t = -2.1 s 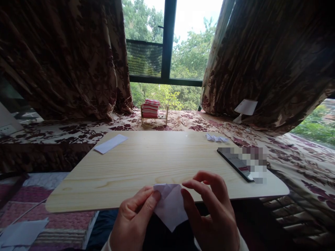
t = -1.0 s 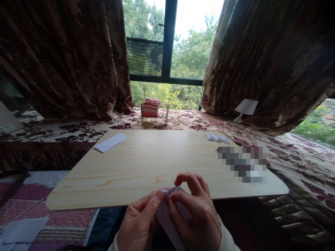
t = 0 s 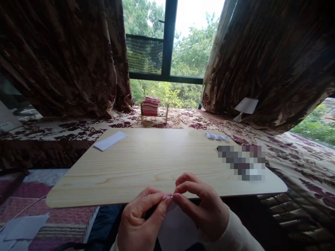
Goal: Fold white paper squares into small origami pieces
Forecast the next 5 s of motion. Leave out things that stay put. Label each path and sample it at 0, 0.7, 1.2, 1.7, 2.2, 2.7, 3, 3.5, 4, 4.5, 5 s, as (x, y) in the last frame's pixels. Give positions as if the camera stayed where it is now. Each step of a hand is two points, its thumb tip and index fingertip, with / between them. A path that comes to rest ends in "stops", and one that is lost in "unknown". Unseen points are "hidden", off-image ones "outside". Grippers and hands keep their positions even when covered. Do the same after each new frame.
partly folded white paper square: (175, 223) (174, 206) (176, 191) (175, 217) (170, 194) (162, 182) (162, 185) (163, 181) (163, 179) (164, 178) (165, 181)
left hand: (171, 201)/(175, 198) (161, 207)/(171, 206) (162, 208)/(168, 197) (169, 193)/(170, 201) (160, 177)/(157, 181) (149, 184)/(146, 192) (151, 199)/(159, 187) (159, 202)/(164, 190) (162, 202)/(166, 188) (169, 206)/(169, 183) (165, 194)/(166, 181)
right hand: (175, 195)/(176, 202) (182, 196)/(173, 198) (195, 210)/(184, 209) (173, 192)/(178, 201) (171, 184)/(172, 184) (163, 169)/(159, 165) (162, 169)/(157, 164) (172, 174)/(167, 163) (169, 176)/(173, 182) (171, 176)/(171, 178) (172, 179)/(171, 181)

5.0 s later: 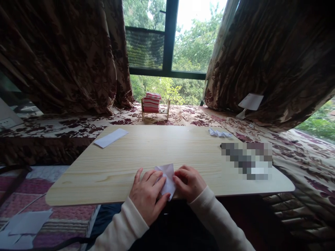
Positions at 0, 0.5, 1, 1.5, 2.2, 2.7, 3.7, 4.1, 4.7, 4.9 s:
left hand: (167, 193)/(168, 179) (167, 193)/(169, 177) (169, 193)/(168, 177) (169, 193)/(169, 175) (169, 192)/(171, 177) (170, 192)/(171, 180) (170, 192)/(171, 180) (170, 192)/(171, 179) (169, 192)/(170, 180) (154, 179)/(154, 173)
right hand: (175, 176)/(173, 179) (171, 178)/(165, 174) (176, 183)/(171, 181) (172, 182)/(170, 183) (175, 188)/(173, 185) (173, 178)/(174, 175) (167, 170)/(167, 174) (176, 180)/(176, 181) (176, 189)/(171, 187) (179, 189)/(170, 188)

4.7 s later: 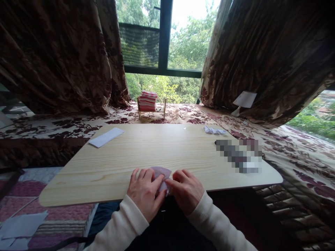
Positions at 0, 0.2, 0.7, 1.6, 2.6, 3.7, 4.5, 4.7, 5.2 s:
left hand: (163, 189)/(164, 178) (148, 177)/(149, 171) (155, 175)/(156, 176) (157, 189)/(162, 177) (158, 194)/(156, 179) (165, 200)/(165, 182) (160, 202)/(162, 184) stops
right hand: (171, 186)/(166, 184) (173, 186)/(165, 185) (172, 186)/(167, 186) (167, 189)/(162, 187) (168, 190)/(163, 187) (164, 184)/(156, 177) (162, 189)/(156, 182) (161, 185)/(159, 181) (173, 185)/(163, 177)

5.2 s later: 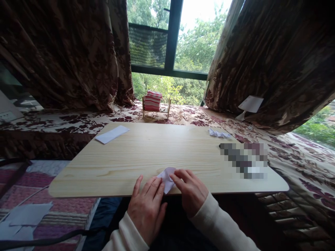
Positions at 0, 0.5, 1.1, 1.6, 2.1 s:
left hand: (166, 200)/(168, 183) (168, 198)/(170, 183) (170, 199)/(172, 180) (174, 207)/(170, 179) (181, 214)/(175, 178)
right hand: (179, 184)/(168, 176) (178, 178)/(173, 178) (174, 167)/(176, 173) (172, 165)/(171, 165) (172, 165)/(172, 169)

